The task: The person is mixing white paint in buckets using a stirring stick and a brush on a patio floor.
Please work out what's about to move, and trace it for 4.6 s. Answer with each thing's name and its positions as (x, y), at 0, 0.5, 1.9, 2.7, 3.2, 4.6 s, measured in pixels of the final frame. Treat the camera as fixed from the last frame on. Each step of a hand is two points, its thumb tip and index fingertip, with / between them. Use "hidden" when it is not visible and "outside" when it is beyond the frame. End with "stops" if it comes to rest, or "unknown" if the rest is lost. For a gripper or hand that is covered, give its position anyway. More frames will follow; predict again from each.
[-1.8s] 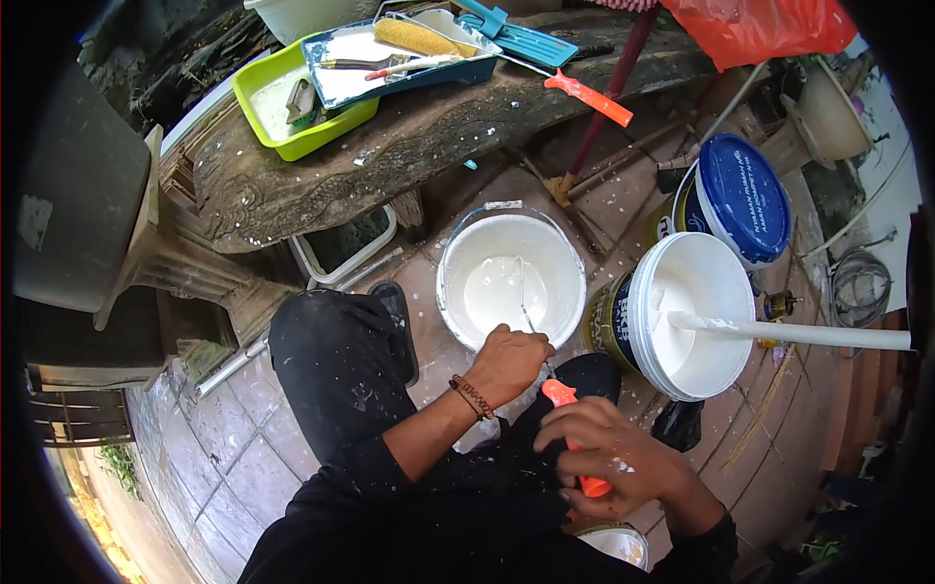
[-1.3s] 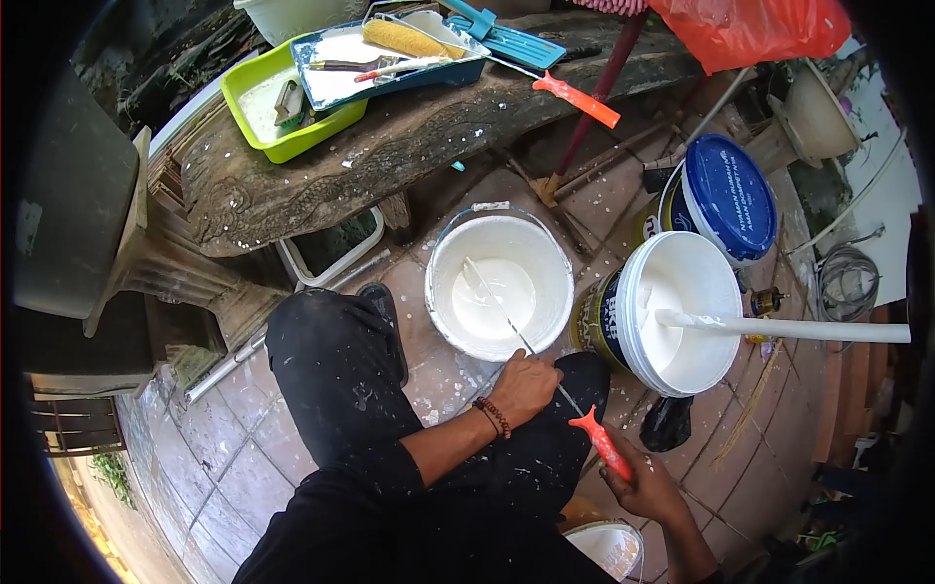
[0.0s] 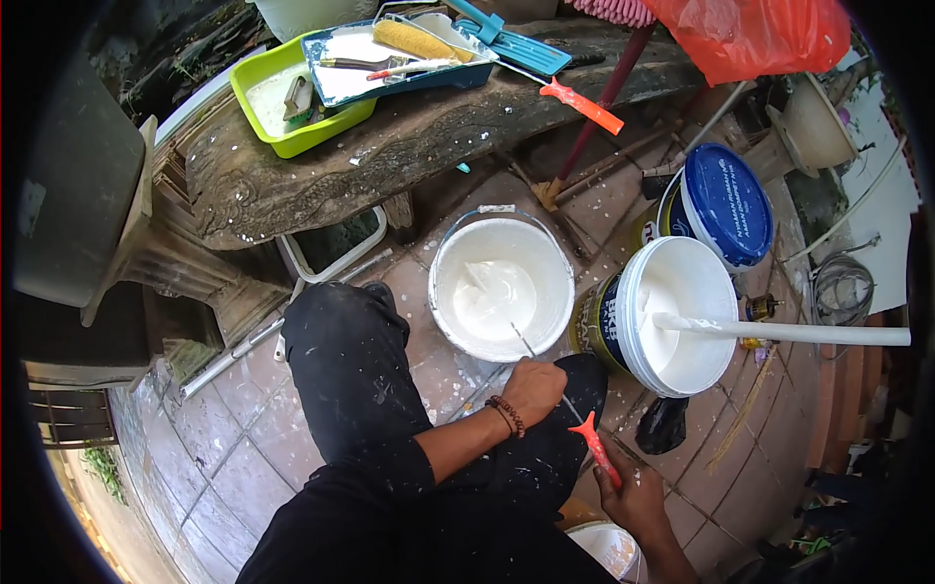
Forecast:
orange-handled metal roller frame without sleeve: (586, 428) (605, 433) (590, 413) (584, 408) (568, 390) (547, 394)
left hand: (552, 385)/(552, 386) (568, 399)/(572, 400) (561, 387)/(571, 384) (551, 385)/(557, 384) (537, 366)/(545, 362) (539, 371)/(543, 354)
right hand: (598, 474)/(605, 435) (623, 482)/(628, 437) (626, 468)/(633, 424) (635, 463)/(628, 482) (616, 434)/(604, 461) (556, 462)/(581, 479)

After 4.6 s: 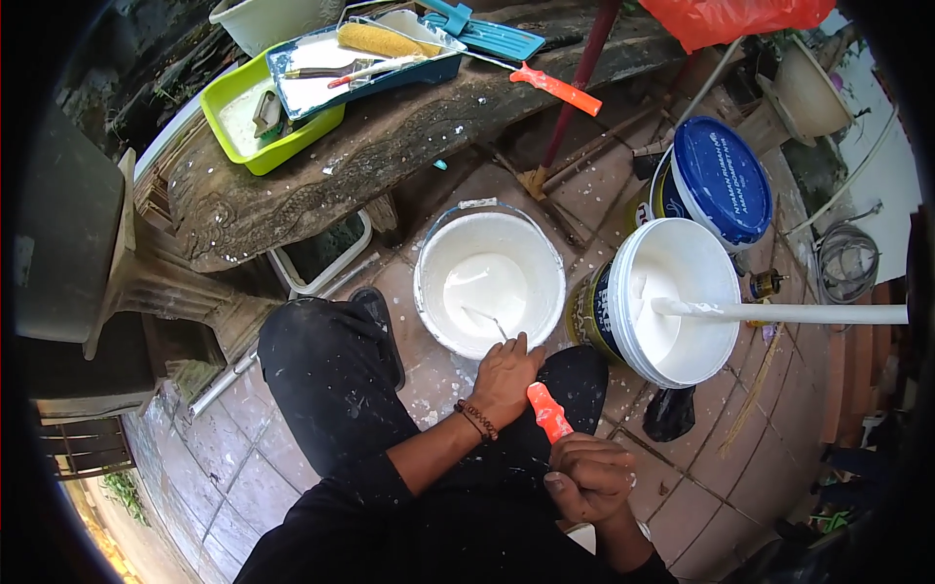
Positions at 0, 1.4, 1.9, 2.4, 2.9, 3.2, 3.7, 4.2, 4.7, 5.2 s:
orange-handled metal roller frame without sleeve: (539, 396) (562, 379) (554, 405) (540, 383) (575, 396) (580, 393) (558, 386) (561, 385) (576, 376) (546, 397)
left hand: (535, 370)/(537, 351) (540, 377)/(542, 369) (533, 383)/(537, 368) (526, 367)/(524, 357) (543, 384)/(551, 371) (544, 380)/(553, 374) (531, 363)/(535, 360) (535, 363)/(542, 354) (545, 372)/(552, 369) (530, 382)/(542, 370)
right hand: (544, 470)/(572, 486) (587, 397)/(605, 436) (570, 476)/(586, 490) (553, 435)/(569, 461) (623, 413)/(621, 455) (647, 421)/(637, 453) (598, 453)/(605, 465) (597, 439)/(609, 458) (635, 367)/(630, 414) (561, 474)/(585, 483)

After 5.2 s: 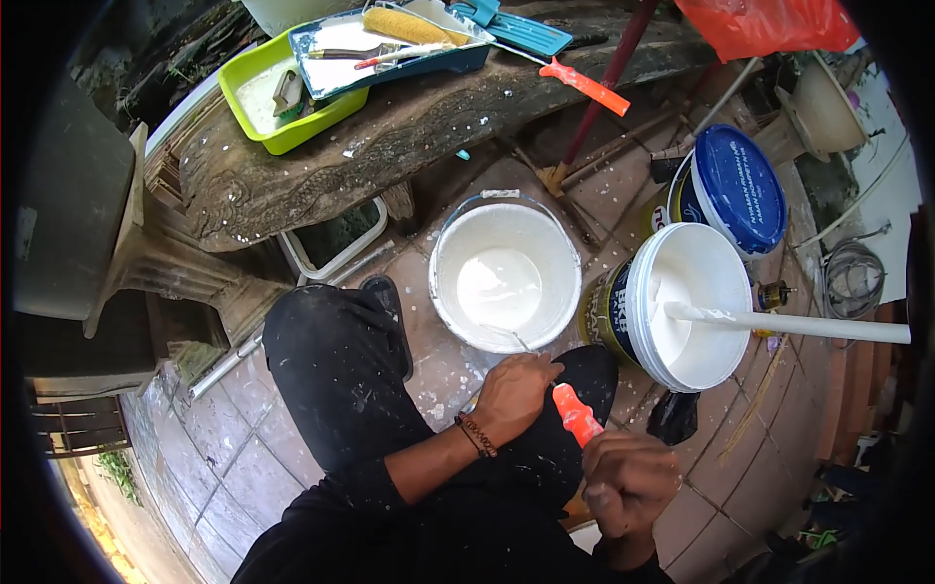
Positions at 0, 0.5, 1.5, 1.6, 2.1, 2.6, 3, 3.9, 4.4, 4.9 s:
orange-handled metal roller frame without sleeve: (564, 396) (556, 373) (588, 395) (583, 386) (582, 373) (597, 409) (590, 377) (566, 379) (594, 396) (590, 393)
left hand: (545, 380)/(557, 368) (534, 351)/(548, 332) (553, 374)/(568, 360) (550, 363)/(567, 349) (556, 349)/(575, 327) (557, 388)/(566, 380) (553, 352)/(565, 338) (542, 360)/(556, 346) (564, 380)/(579, 367) (559, 375)/(572, 363)
right hand: (582, 473)/(604, 483) (573, 451)/(581, 463) (668, 467)/(652, 461) (645, 466)/(634, 456) (630, 455)/(616, 456) (637, 484)/(639, 478) (668, 443)/(658, 442) (590, 463)/(605, 462) (639, 453)/(640, 463) (647, 447)/(637, 457)

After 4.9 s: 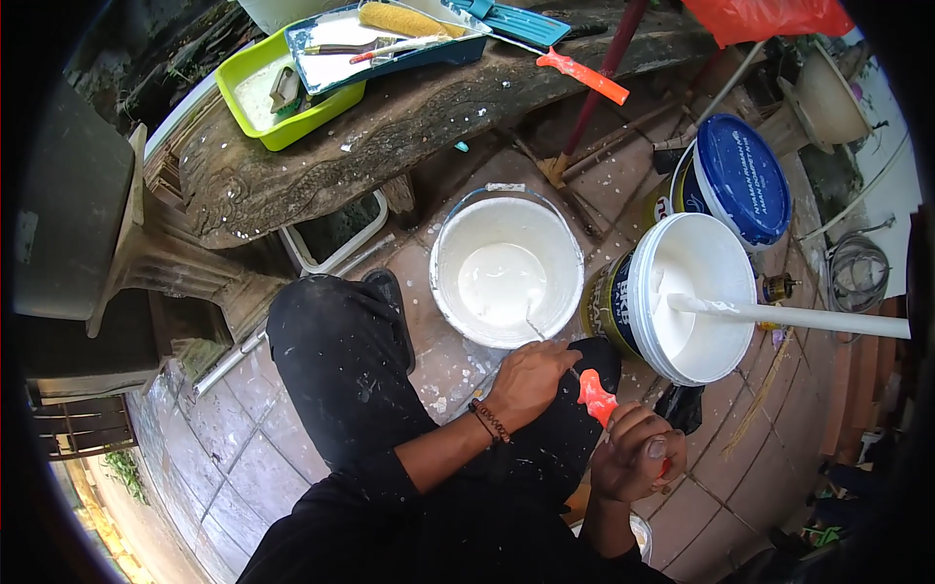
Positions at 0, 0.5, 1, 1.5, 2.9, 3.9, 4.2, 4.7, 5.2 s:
orange-handled metal roller frame without sleeve: (589, 385) (579, 373) (598, 377) (595, 390) (589, 399) (549, 377) (564, 406) (575, 389) (583, 375)
left hand: (558, 367)/(572, 356) (551, 350)/(566, 336) (567, 366)/(580, 353) (559, 370)/(580, 353) (568, 373)/(589, 352) (541, 361)/(542, 348) (554, 389)/(558, 370) (557, 372)/(576, 342) (557, 353)/(572, 330)
right hand: (646, 442)/(636, 452) (629, 426)/(620, 441) (663, 389)/(656, 422) (651, 439)/(644, 451) (594, 489)/(617, 490) (557, 468)/(571, 465) (578, 505)/(606, 496) (614, 490)/(607, 479) (621, 465)/(615, 460)

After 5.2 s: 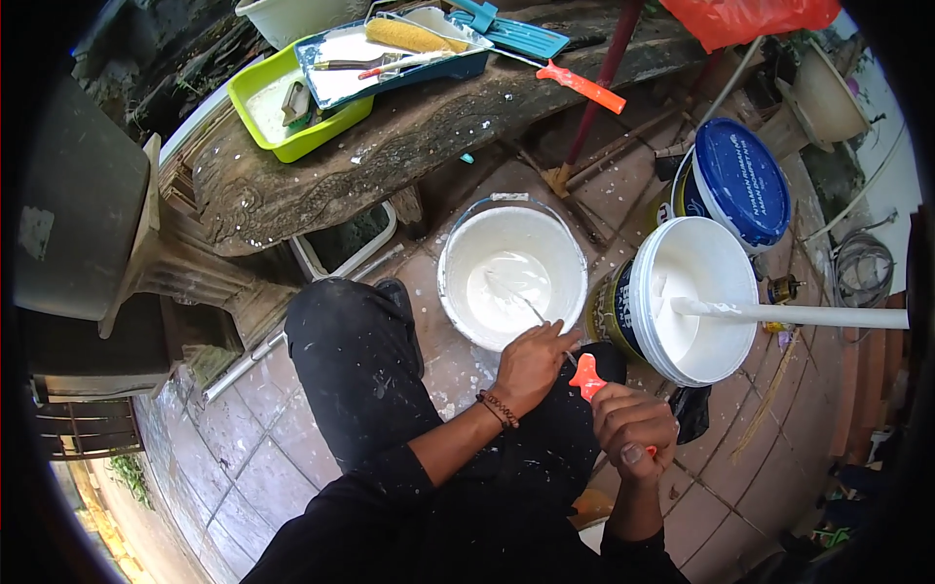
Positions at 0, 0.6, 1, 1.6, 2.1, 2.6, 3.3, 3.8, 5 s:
orange-handled metal roller frame without sleeve: (586, 374) (606, 386) (608, 385) (607, 391) (618, 416) (617, 411) (616, 413) (619, 418) (608, 424)
left hand: (562, 355)/(576, 332) (575, 366)/(586, 347) (576, 367)/(585, 346) (575, 367)/(582, 347) (579, 390)/(590, 377) (580, 386)/(590, 372) (583, 390)/(593, 374) (584, 392)/(593, 377) (574, 398)/(590, 381)
right hand: (622, 458)/(618, 455) (716, 425)/(677, 406) (581, 378)/(573, 363) (463, 343)/(458, 331) (429, 306)/(398, 302) (443, 325)/(415, 317) (416, 360)/(417, 327) (450, 375)/(456, 355) (473, 391)/(474, 383)

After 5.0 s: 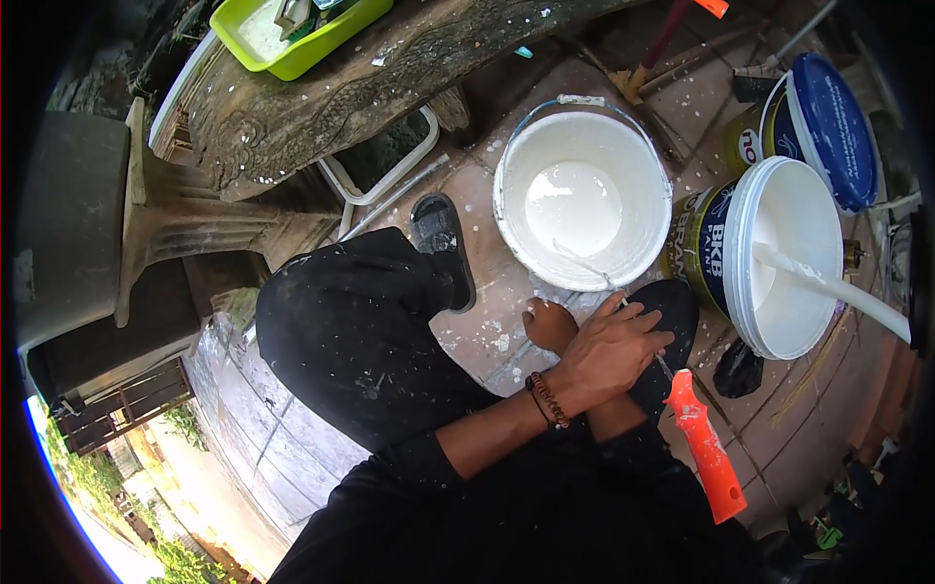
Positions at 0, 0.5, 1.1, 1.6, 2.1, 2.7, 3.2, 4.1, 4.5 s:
orange-handled metal roller frame without sleeve: (681, 393) (684, 346) (747, 285) (712, 287) (721, 271) (732, 277) (718, 287) (655, 357) (616, 371)
left hand: (649, 356)/(669, 337) (650, 324)/(658, 292) (695, 462)/(705, 397) (707, 456)/(721, 423) (698, 490)/(711, 458) (152, 446)/(90, 352) (186, 390)/(120, 305) (471, 303)/(445, 246) (607, 336)/(620, 308)
right hand: (528, 319)/(530, 308) (696, 422)/(746, 351) (823, 255)/(806, 271) (785, 247)/(769, 280) (795, 226)/(781, 263) (805, 239)/(793, 274) (793, 251)/(783, 288) (678, 363)/(690, 377) (585, 458)/(607, 469)

